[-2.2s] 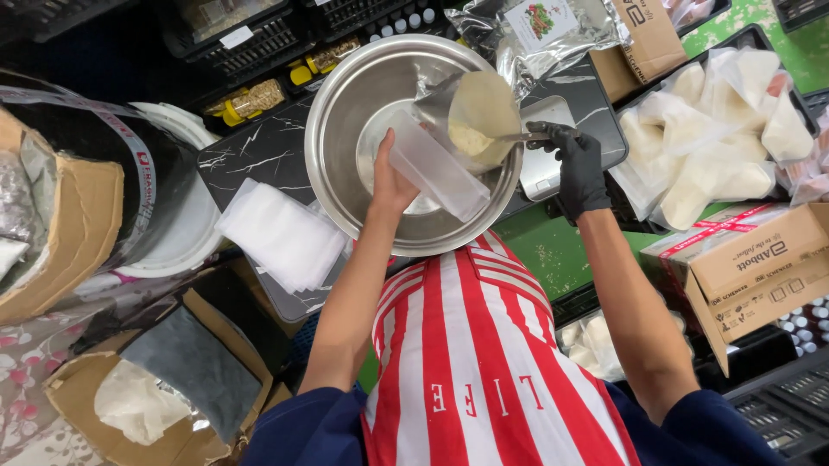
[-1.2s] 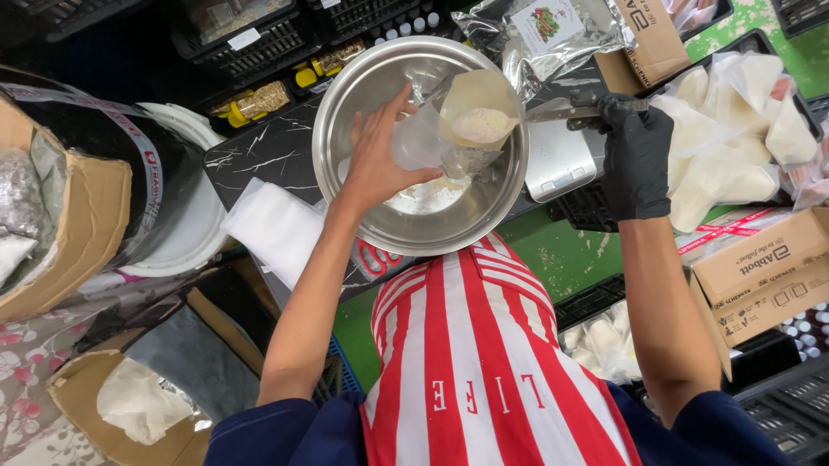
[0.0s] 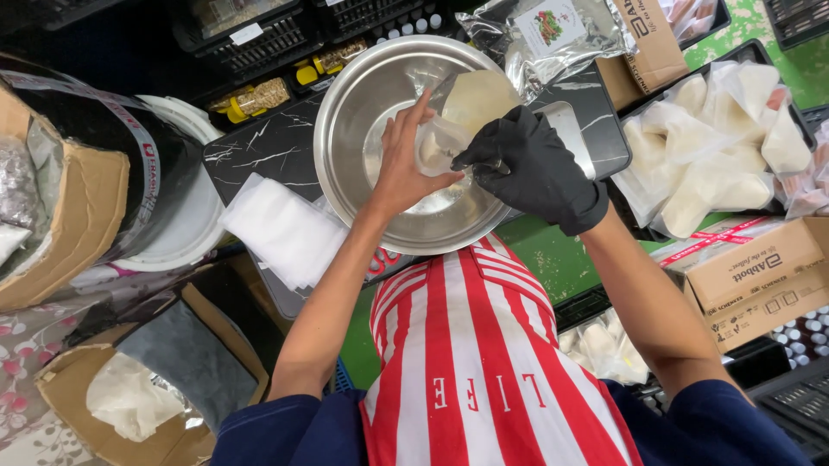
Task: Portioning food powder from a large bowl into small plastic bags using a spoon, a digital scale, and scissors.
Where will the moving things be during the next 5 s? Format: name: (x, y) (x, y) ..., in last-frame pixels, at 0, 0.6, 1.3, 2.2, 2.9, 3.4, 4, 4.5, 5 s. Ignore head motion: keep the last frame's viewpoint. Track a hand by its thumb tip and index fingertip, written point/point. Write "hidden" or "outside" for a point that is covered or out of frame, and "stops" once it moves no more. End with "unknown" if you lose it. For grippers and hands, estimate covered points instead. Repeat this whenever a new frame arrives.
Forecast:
metal spoon: (460, 158) (543, 97) (482, 82) (480, 97) (541, 95) (517, 115) (551, 104) (544, 97) (547, 131)
open silver foil powder pouch: (473, 104) (473, 104) (462, 125) (453, 128) (491, 129) (513, 90) (502, 111) (511, 109) (526, 94)
small clear plastic bag: (438, 145) (403, 130) stops
left hand: (464, 176)/(427, 90) (433, 164)/(371, 94) (437, 194)/(428, 182) (435, 170)/(441, 169) (471, 109)/(491, 90) (439, 84)/(466, 68) (450, 71)/(489, 58) (473, 108)/(485, 101) (457, 73)/(481, 73)
right hand: (471, 176)/(465, 159) (582, 99)/(578, 80) (481, 85)/(475, 83) (473, 99)/(463, 89) (548, 100)/(537, 103) (529, 125)/(520, 123) (563, 111)/(542, 108) (565, 117)/(545, 107) (556, 139)/(559, 125)

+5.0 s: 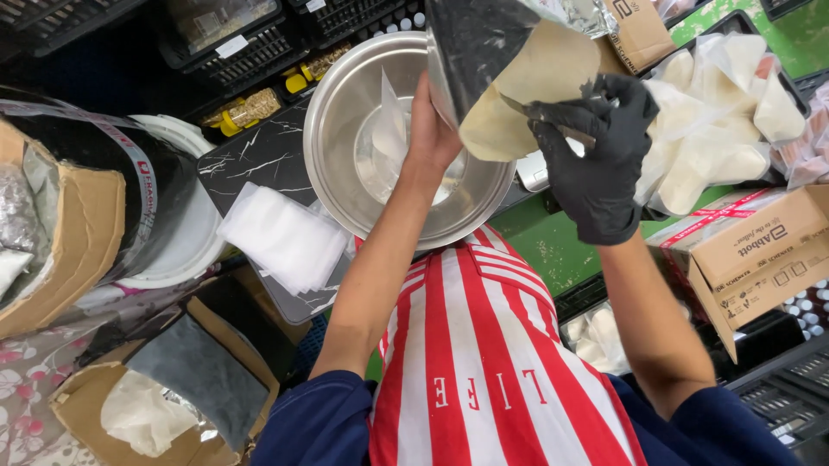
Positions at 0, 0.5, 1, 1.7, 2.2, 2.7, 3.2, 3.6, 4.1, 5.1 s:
metal spoon: (531, 113) (556, 159) (529, 160) (519, 136) (510, 137) (519, 118) (544, 93) (487, 121) (434, 148) (527, 92)
open silver foil powder pouch: (505, 75) (516, 101) (489, 120) (454, 100) stops
small clear plastic bag: (390, 126) (390, 126) (390, 126) (399, 118) (392, 128) (389, 133) (407, 129) (437, 135) (420, 137) (387, 136)
left hand: (440, 65)/(464, 62) (433, 100)/(457, 99) (439, 157)/(424, 164) (437, 157)/(381, 66) (428, 172)/(380, 90) (424, 171)/(375, 97) (436, 163)/(393, 95) (456, 177)/(422, 101) (452, 171)/(405, 98) (420, 180)/(354, 160)
right hand: (542, 119)/(542, 105) (541, 155)/(546, 147) (520, 158)/(526, 150) (536, 140)/(534, 128) (562, 126)/(535, 125) (568, 112)/(542, 110) (617, 75)/(592, 84) (524, 95)/(504, 102) (433, 151)/(431, 146) (555, 87)/(542, 84)

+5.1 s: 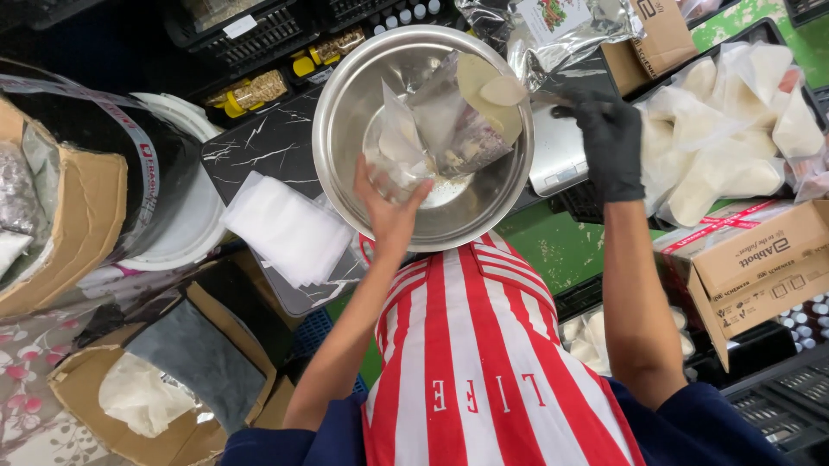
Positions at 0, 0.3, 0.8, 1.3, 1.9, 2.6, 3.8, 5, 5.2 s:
metal spoon: (544, 98) (478, 90) (473, 74) (505, 87) (582, 120) (567, 127) (537, 162) (558, 196) (564, 187)
open silver foil powder pouch: (466, 114) (460, 121) (460, 125) (475, 135) (512, 128) (518, 123) (527, 113) (560, 108) (544, 112)
left hand: (427, 183)/(360, 157) (442, 183)/(429, 175) (442, 167)/(431, 162) (433, 159)/(444, 157) (453, 105)/(490, 106) (446, 77)/(484, 76) (441, 105)/(467, 101) (456, 100)/(477, 93) (454, 110)/(475, 106)
right hand: (575, 95)/(561, 91) (488, 96)/(479, 82) (468, 91)/(455, 49) (455, 84)/(451, 82) (550, 115)/(532, 77) (560, 124)/(549, 86) (538, 158)/(538, 151) (539, 175)/(531, 182) (552, 177)/(541, 191)

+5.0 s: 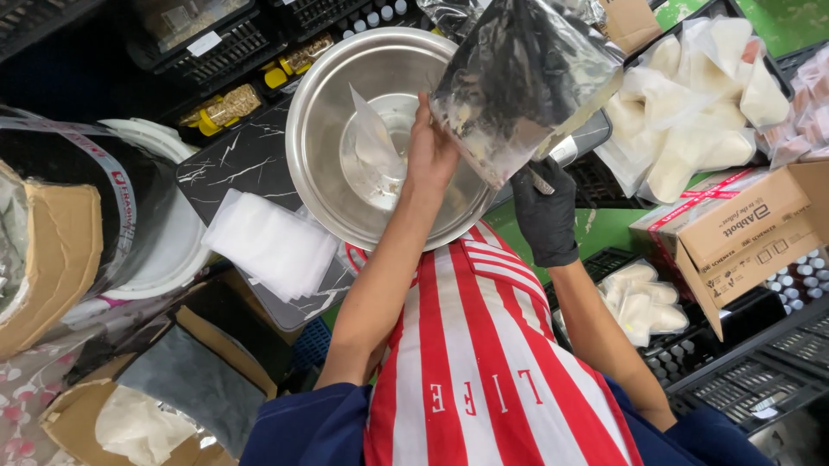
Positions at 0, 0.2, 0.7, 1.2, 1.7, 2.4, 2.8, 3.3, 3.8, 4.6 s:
metal spoon: (536, 180) (541, 170) (502, 155) (514, 145) (532, 146) (501, 138) (433, 163) (417, 162) (524, 75) (486, 113)
open silver foil powder pouch: (521, 88) (506, 95) (478, 118) (436, 130) stops
small clear plastic bag: (373, 136) (373, 136) (373, 136) (373, 136) (380, 127) (406, 164) (405, 152) (397, 144) (376, 132) (368, 137)
left hand: (427, 93)/(448, 85) (427, 104)/(448, 98) (418, 157)/(433, 166) (417, 179)/(318, 110) (411, 151)/(359, 84) (420, 214)/(406, 120) (427, 194)/(412, 104) (424, 175)/(393, 92) (411, 163)/(343, 85) (420, 183)/(405, 177)
right hand: (515, 161)/(508, 168) (529, 162)/(519, 177) (526, 152)/(521, 152) (538, 144)/(529, 138) (572, 150)/(559, 143) (524, 113)/(519, 107) (436, 176)/(432, 144) (424, 155)/(411, 146) (565, 58)/(555, 77) (488, 115)/(481, 107)

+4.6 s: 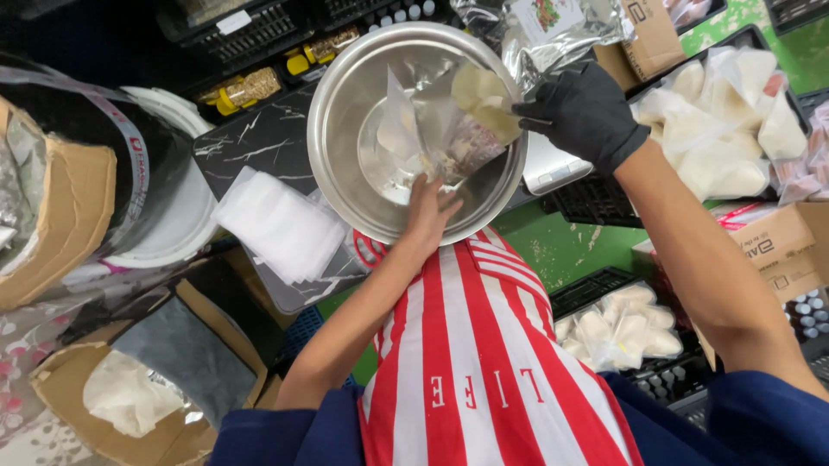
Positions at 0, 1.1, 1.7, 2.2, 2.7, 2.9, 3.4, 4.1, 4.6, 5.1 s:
metal spoon: (516, 115) (486, 70) (475, 66) (479, 75) (539, 137) (573, 170) (546, 145) (607, 154) (554, 162) (545, 177)
open silver foil powder pouch: (469, 119) (459, 118) (457, 131) (464, 128) (479, 116) (483, 117) (516, 96) (540, 102) (530, 110) (520, 107)
left hand: (439, 181)/(423, 173) (429, 166)/(433, 175) (424, 171)/(429, 173) (426, 166)/(436, 169) (447, 118)/(468, 111) (446, 111)/(469, 103) (453, 86)/(473, 79) (456, 62)/(487, 63) (457, 70)/(497, 55) (453, 65)/(471, 37)
right hand: (517, 118)/(511, 108) (475, 82)/(471, 48) (462, 74)/(460, 73) (473, 83)/(470, 58) (531, 140)/(516, 108) (553, 138)/(545, 110) (536, 132)/(523, 101) (587, 136)/(590, 120) (551, 150)/(551, 121) (539, 172)/(531, 142)

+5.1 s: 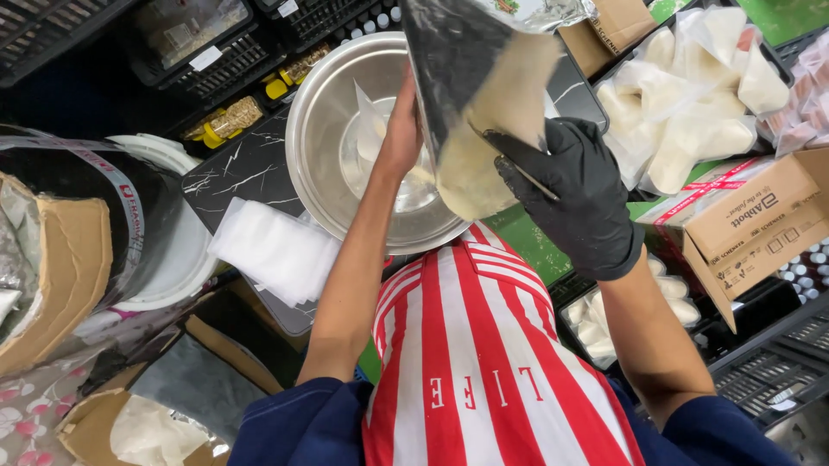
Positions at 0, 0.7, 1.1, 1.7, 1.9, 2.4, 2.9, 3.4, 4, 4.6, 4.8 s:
metal spoon: (512, 163) (563, 167) (578, 177) (589, 153) (566, 159) (518, 143) (524, 130) (548, 123) (456, 124) (429, 122) (460, 104)
open silver foil powder pouch: (479, 97) (510, 80) (516, 103) (524, 87) (504, 103) (454, 127) (434, 144) stops
small clear plastic bag: (369, 129) (369, 129) (369, 129) (369, 129) (369, 129) (369, 129) (369, 129) (395, 125) (420, 125) (405, 121) (394, 122)
left hand: (412, 66)/(427, 35) (423, 57)/(420, 55) (449, 76)/(443, 98) (437, 92)/(440, 114) (427, 109)/(433, 121) (427, 176)/(418, 149) (412, 180)/(321, 97) (427, 154)/(382, 76) (447, 157)/(392, 72) (433, 151)/(374, 73) (425, 151)/(360, 71)
right hand: (505, 158)/(491, 130) (535, 147)/(536, 116) (556, 170)/(550, 119) (578, 152)/(580, 144) (562, 148)/(559, 148) (542, 142)/(535, 131) (555, 130)/(547, 121) (598, 118)/(577, 113) (464, 115)/(455, 98) (425, 140)/(423, 131) (483, 93)/(474, 93)

